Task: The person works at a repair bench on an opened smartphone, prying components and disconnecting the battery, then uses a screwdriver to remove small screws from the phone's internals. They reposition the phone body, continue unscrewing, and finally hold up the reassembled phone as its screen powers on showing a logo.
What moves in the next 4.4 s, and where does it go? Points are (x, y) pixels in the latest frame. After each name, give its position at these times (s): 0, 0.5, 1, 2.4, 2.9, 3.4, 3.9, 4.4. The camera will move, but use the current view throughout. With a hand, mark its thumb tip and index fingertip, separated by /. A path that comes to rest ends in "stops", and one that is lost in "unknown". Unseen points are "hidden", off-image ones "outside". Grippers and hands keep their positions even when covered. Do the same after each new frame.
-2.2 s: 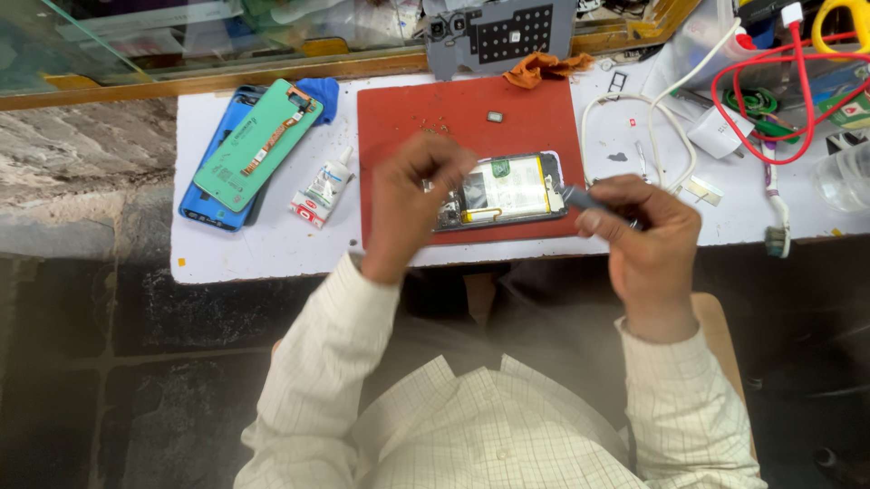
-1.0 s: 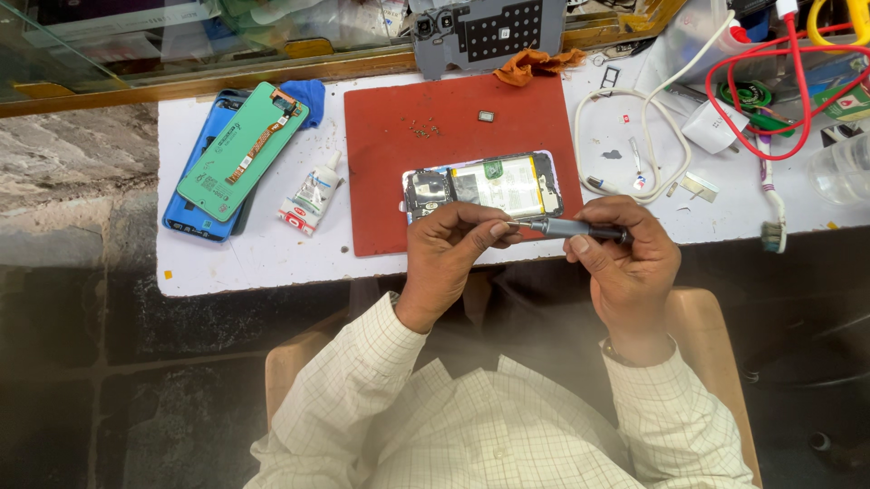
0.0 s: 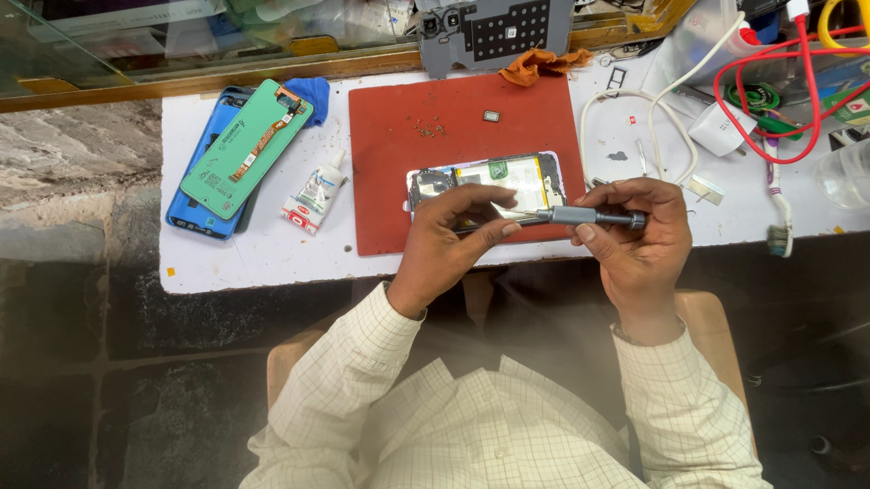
grey precision screwdriver: (582, 216) (637, 206) (602, 196) (564, 124) (563, 104) (536, 102) (533, 99) (507, 178)
left hand: (513, 228)/(510, 198) (509, 258)/(508, 234) (521, 290)/(535, 272) (428, 236)/(420, 221) (427, 235)/(420, 221) (425, 236)/(420, 221) (426, 235)/(419, 219) (449, 223)/(438, 183)
right hand: (582, 227)/(622, 190) (639, 220)/(665, 183) (595, 212)/(609, 172) (569, 133)/(582, 114) (577, 105)/(581, 93) (542, 102)/(541, 87) (542, 90)/(539, 81) (528, 180)/(522, 165)

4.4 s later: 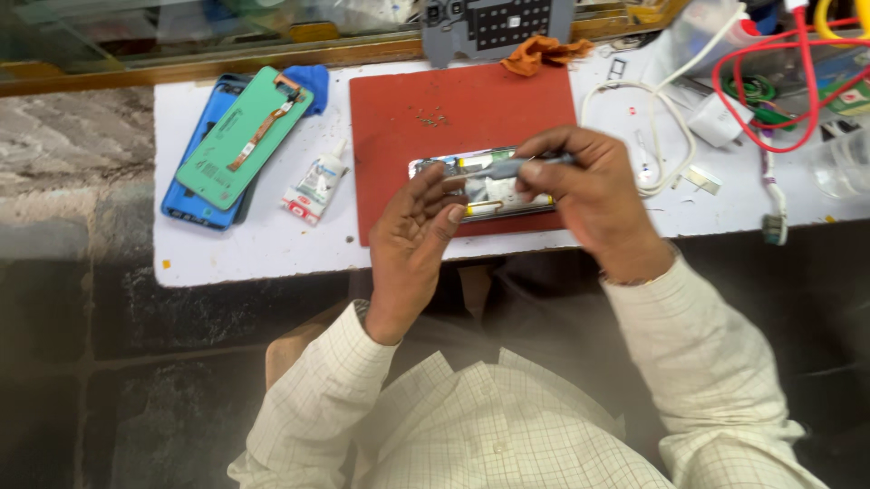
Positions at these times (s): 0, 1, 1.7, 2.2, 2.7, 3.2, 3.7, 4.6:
grey precision screwdriver: (511, 167) (513, 189) (527, 152) (515, 174) (526, 173) (523, 177) (519, 183) (501, 167)
left hand: (454, 212)/(443, 171) (448, 205)/(447, 196) (403, 183)/(400, 174) (405, 184)/(402, 177) (438, 197)/(445, 179) (444, 194)/(455, 190) (442, 190)/(450, 188) (418, 181)/(419, 168)
right hand: (532, 169)/(526, 154) (518, 191)/(525, 166) (531, 160)/(538, 138) (516, 180)/(519, 154) (530, 178)/(542, 150) (527, 180)/(537, 151) (521, 190)/(533, 161) (498, 176)/(495, 130)

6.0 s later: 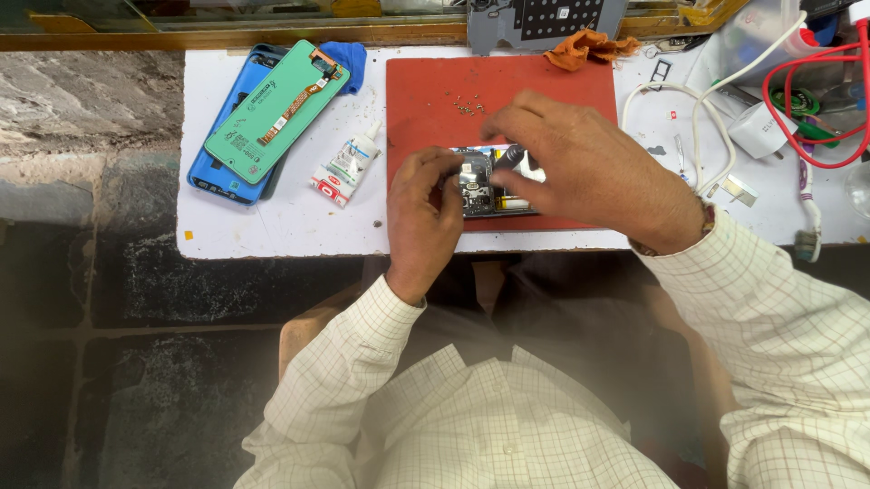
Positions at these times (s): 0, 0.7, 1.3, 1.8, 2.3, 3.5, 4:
grey precision screwdriver: (508, 160) (504, 153) (507, 149) (502, 155) (505, 147) (512, 159) (617, 165)
left hand: (452, 180)/(459, 159) (454, 180)/(457, 151) (452, 179)/(455, 151) (464, 183)/(454, 133) (458, 153)/(405, 70) (447, 88)/(437, 86) (440, 98)/(432, 104)
right hand: (504, 180)/(495, 138) (493, 181)/(481, 120) (493, 172)/(494, 131) (472, 176)/(480, 124) (467, 164)/(483, 113) (506, 170)/(501, 143) (610, 169)/(627, 150)

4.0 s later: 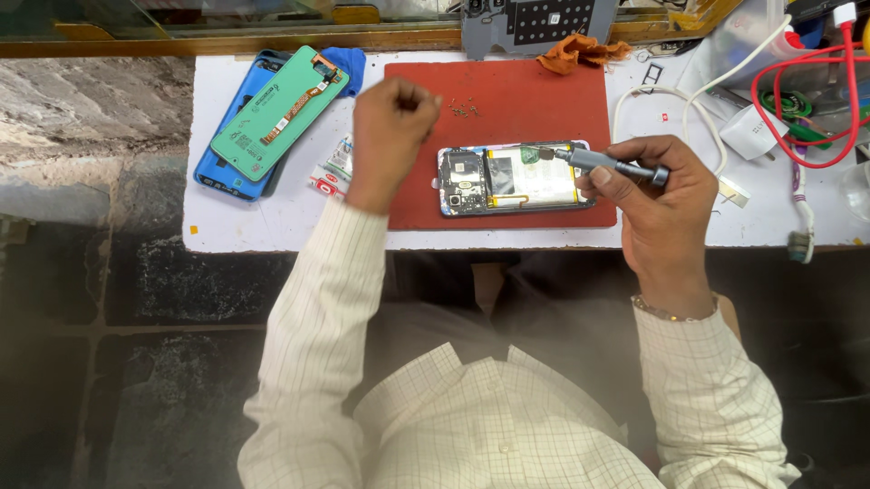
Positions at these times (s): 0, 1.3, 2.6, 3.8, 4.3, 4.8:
grey precision screwdriver: (605, 164) (538, 189) (525, 185) (492, 174) (493, 182) (528, 175)
small rectangular metal phone part: (546, 153) (490, 179) hidden hidden hidden hidden
left hand: (438, 101)/(429, 107) (462, 177)/(448, 168) (438, 160)/(429, 152) (464, 169)/(426, 82) (439, 164)/(427, 122) (438, 118)/(433, 107)
right hand: (598, 168)/(615, 150) (537, 201)/(556, 185) (517, 201)/(523, 165) (463, 199)/(473, 150) (490, 193)/(480, 175) (515, 183)/(516, 146)

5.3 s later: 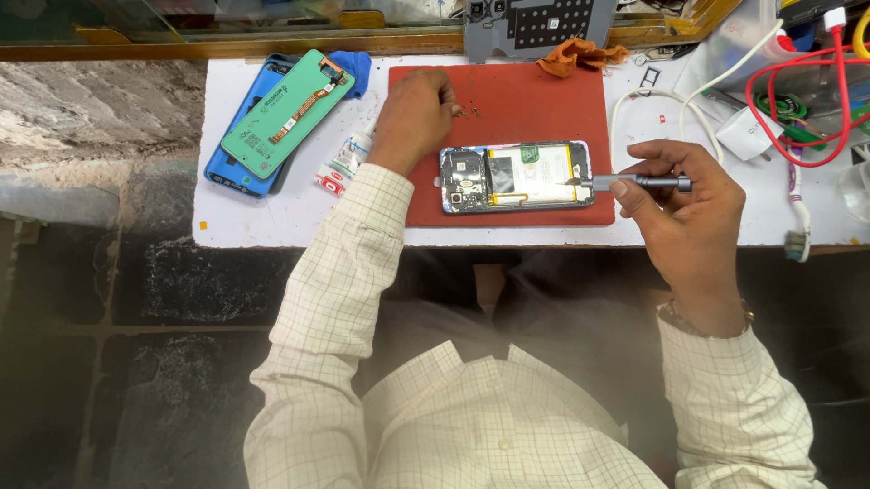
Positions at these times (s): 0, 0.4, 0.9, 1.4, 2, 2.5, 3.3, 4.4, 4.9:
grey precision screwdriver: (628, 182) (623, 179) (596, 163) (565, 157) (564, 154) (583, 146) (529, 137) (499, 119) (494, 115)
small rectangular metal phone part: (576, 174) (577, 171) (543, 153) (517, 142) (514, 141) (529, 145) (492, 149) hidden hidden
left hand: (457, 102)/(445, 102) (436, 115)/(431, 115) (463, 120)/(447, 111) (488, 143)/(474, 135) (487, 140)/(473, 126) (476, 153)/(466, 152) (479, 146)/(474, 142) (492, 161)/(477, 85) (454, 109)/(450, 64)
right hand: (616, 186)/(633, 151) (610, 181)/(629, 153) (592, 166)/(614, 142) (569, 164)/(589, 141) (562, 166)/(586, 143) (574, 158)/(597, 121) (521, 148)/(523, 103) (459, 130)/(482, 93) (452, 124)/(471, 79)

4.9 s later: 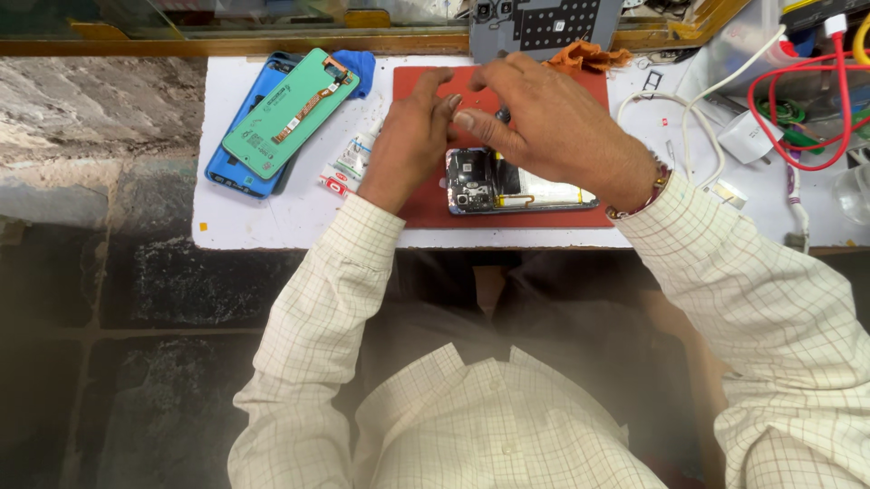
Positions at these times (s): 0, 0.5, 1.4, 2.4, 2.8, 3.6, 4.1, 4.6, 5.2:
grey precision screwdriver: (503, 117) (501, 119) (650, 126) hidden hidden hidden hidden hidden hidden
opened smartphone: (522, 181) (522, 181) (527, 175) (608, 81) (625, 81) (635, 92) (623, 95) (634, 94) (639, 92)
left hand: (460, 111)/(456, 65) (450, 118)/(449, 84) (473, 211)/(451, 137) (581, 70)/(537, 10) (496, 191)/(476, 151) (502, 208)/(485, 164) stops
right hand: (462, 126)/(479, 80) (498, 137)/(477, 104) (649, 137)/(659, 130) (664, 87)/(580, 58) (690, 80)/(574, 66) (703, 96)/(598, 62) (693, 94)/(589, 68) (700, 103)/(597, 63) (708, 96)/(596, 65)

